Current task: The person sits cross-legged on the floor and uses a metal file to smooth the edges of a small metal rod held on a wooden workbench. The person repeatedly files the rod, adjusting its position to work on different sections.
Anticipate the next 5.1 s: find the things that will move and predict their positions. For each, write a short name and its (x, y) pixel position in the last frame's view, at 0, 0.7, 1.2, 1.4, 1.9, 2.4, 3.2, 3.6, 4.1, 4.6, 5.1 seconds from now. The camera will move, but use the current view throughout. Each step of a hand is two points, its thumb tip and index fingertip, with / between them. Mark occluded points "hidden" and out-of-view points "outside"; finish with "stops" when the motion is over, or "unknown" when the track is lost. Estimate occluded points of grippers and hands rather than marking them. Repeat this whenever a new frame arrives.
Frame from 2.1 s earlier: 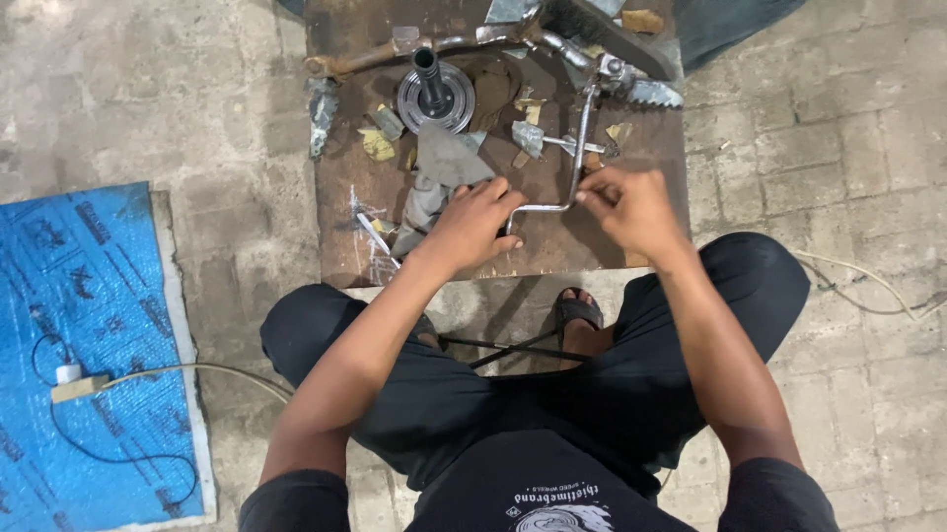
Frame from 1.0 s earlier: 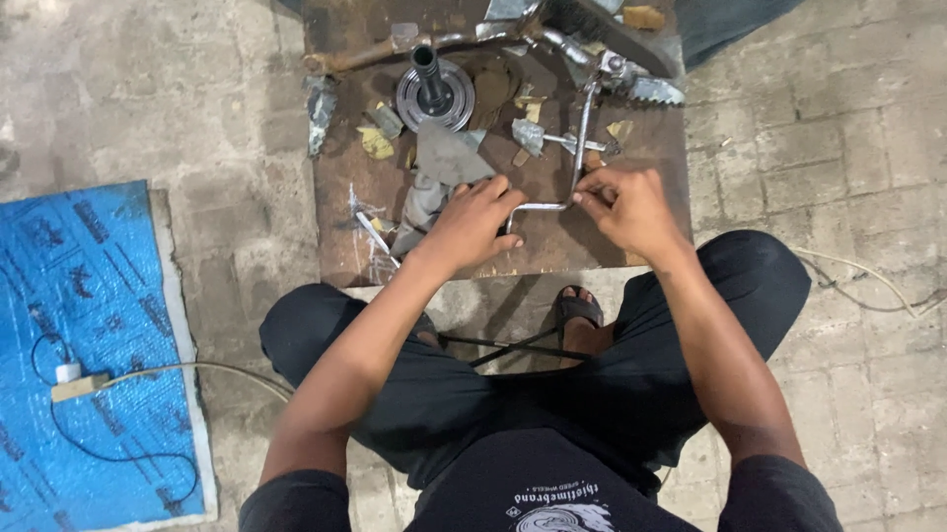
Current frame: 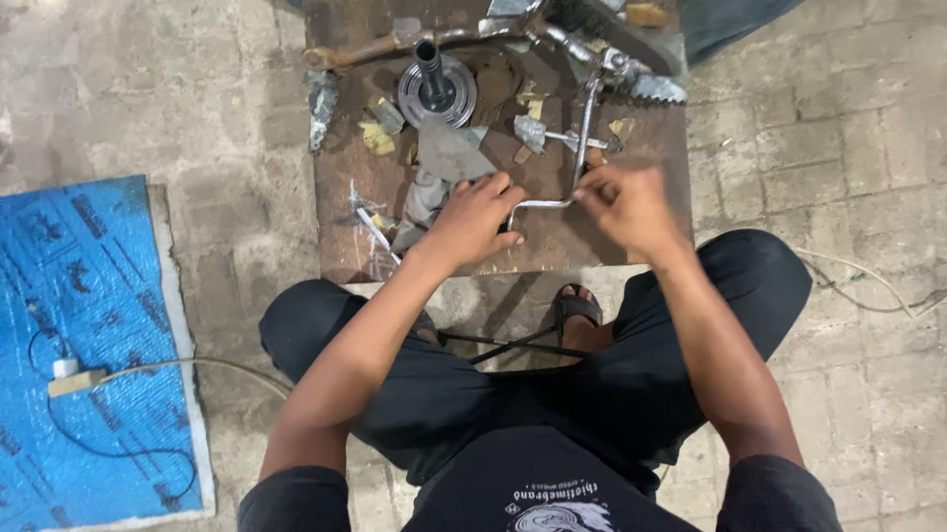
small piece of sandpaper: (576, 192) (571, 202) (568, 202) (566, 206) (564, 203) (562, 203) (573, 188) (578, 177) (576, 177) (574, 175) (583, 132)
right hand: (580, 200)/(577, 192) (573, 211)/(572, 202) (574, 211)/(570, 204) (570, 212)/(568, 205) (568, 211)/(568, 203) (565, 213)/(564, 203) (579, 198)/(577, 189) (579, 187)/(579, 179) (578, 185)/(581, 179) (580, 185)/(580, 176) (587, 134)/(583, 125)

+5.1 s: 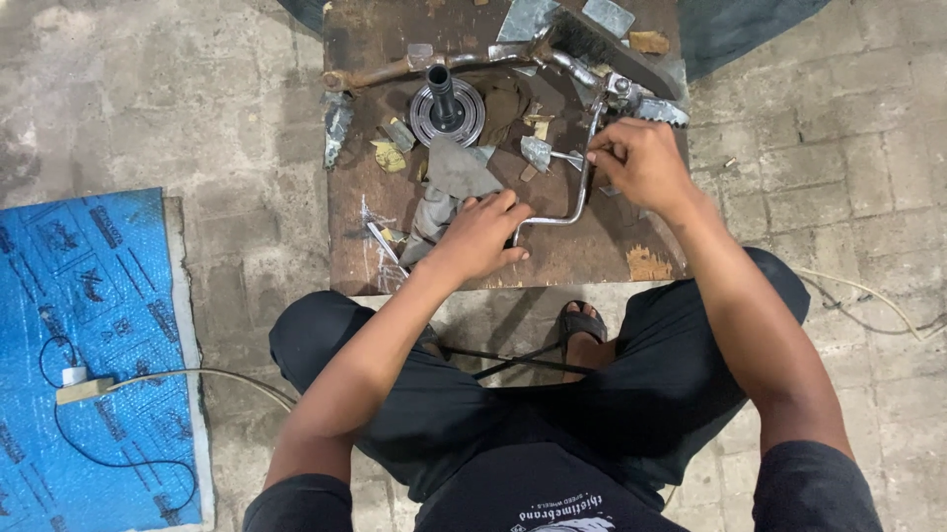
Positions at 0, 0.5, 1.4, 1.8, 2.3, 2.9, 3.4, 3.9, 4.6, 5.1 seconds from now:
small piece of sandpaper: (589, 154) (589, 172) (589, 187) (574, 211) (581, 209) (578, 211) (573, 212) (566, 215) stops
right hand: (593, 155)/(589, 147) (592, 172)/(588, 167) (590, 194)/(588, 190) (578, 219)/(575, 211) (584, 221)/(580, 212) (580, 224)/(577, 212) (573, 224)/(570, 213) (569, 223)/(566, 213) (569, 225)/(567, 215) (573, 230)/(571, 220)

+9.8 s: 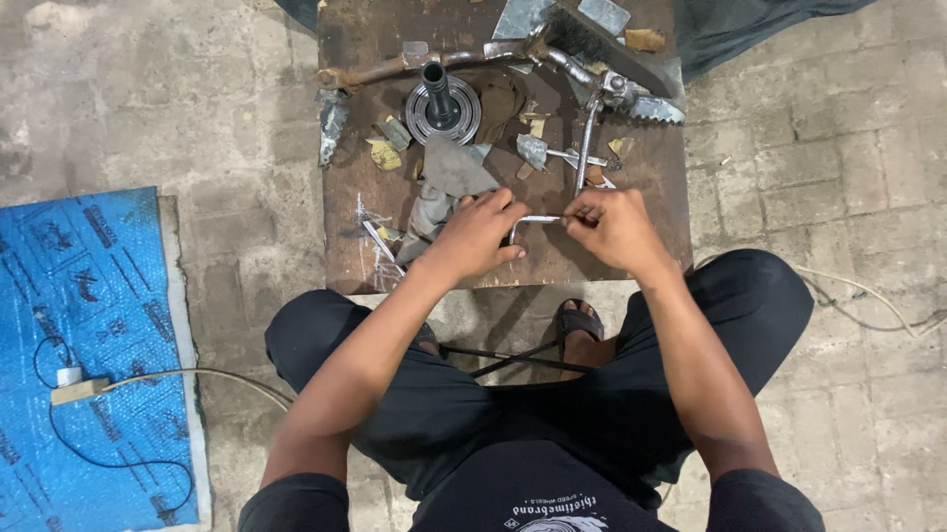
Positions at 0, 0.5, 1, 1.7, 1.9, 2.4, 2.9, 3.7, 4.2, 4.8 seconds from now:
small piece of sandpaper: (565, 220) (566, 215) (570, 214) (573, 209) (579, 202) (573, 209) (569, 209) (576, 199) stops
right hand: (567, 230)/(563, 219) (569, 227)/(565, 216) (574, 222)/(571, 208) (578, 214)/(571, 205) (582, 204)/(574, 196) (576, 214)/(570, 206) (574, 216)/(568, 208) (577, 206)/(578, 193) stops

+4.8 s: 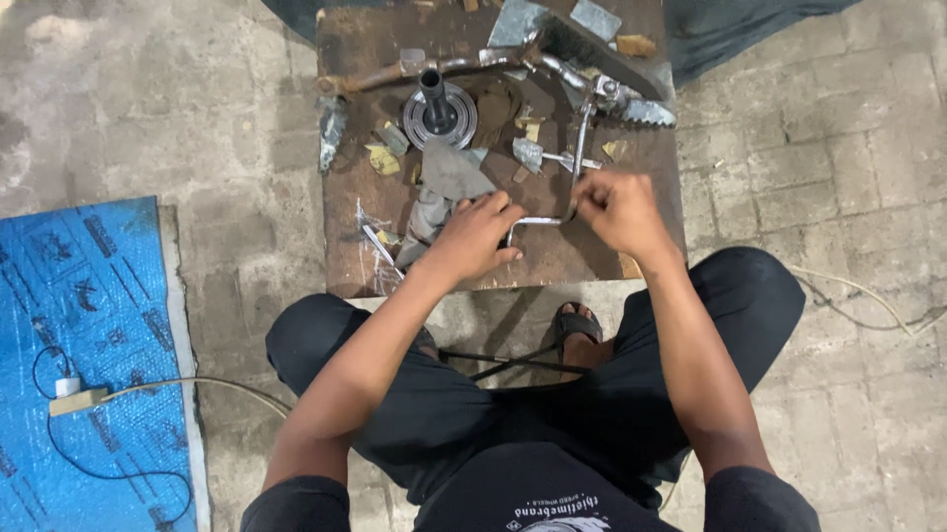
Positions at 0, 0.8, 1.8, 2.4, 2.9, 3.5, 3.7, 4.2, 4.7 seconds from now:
small piece of sandpaper: (574, 199) (574, 200) (575, 187) (577, 189) (571, 210) (573, 181) (574, 198) (574, 198) (581, 174)
right hand: (578, 206)/(572, 199) (575, 212)/(571, 204) (578, 188)/(579, 181) (580, 190)/(582, 185) (575, 211)/(575, 203) (581, 183)/(580, 180) (577, 199)/(575, 193) (579, 200)/(577, 194) (586, 176)/(585, 171)

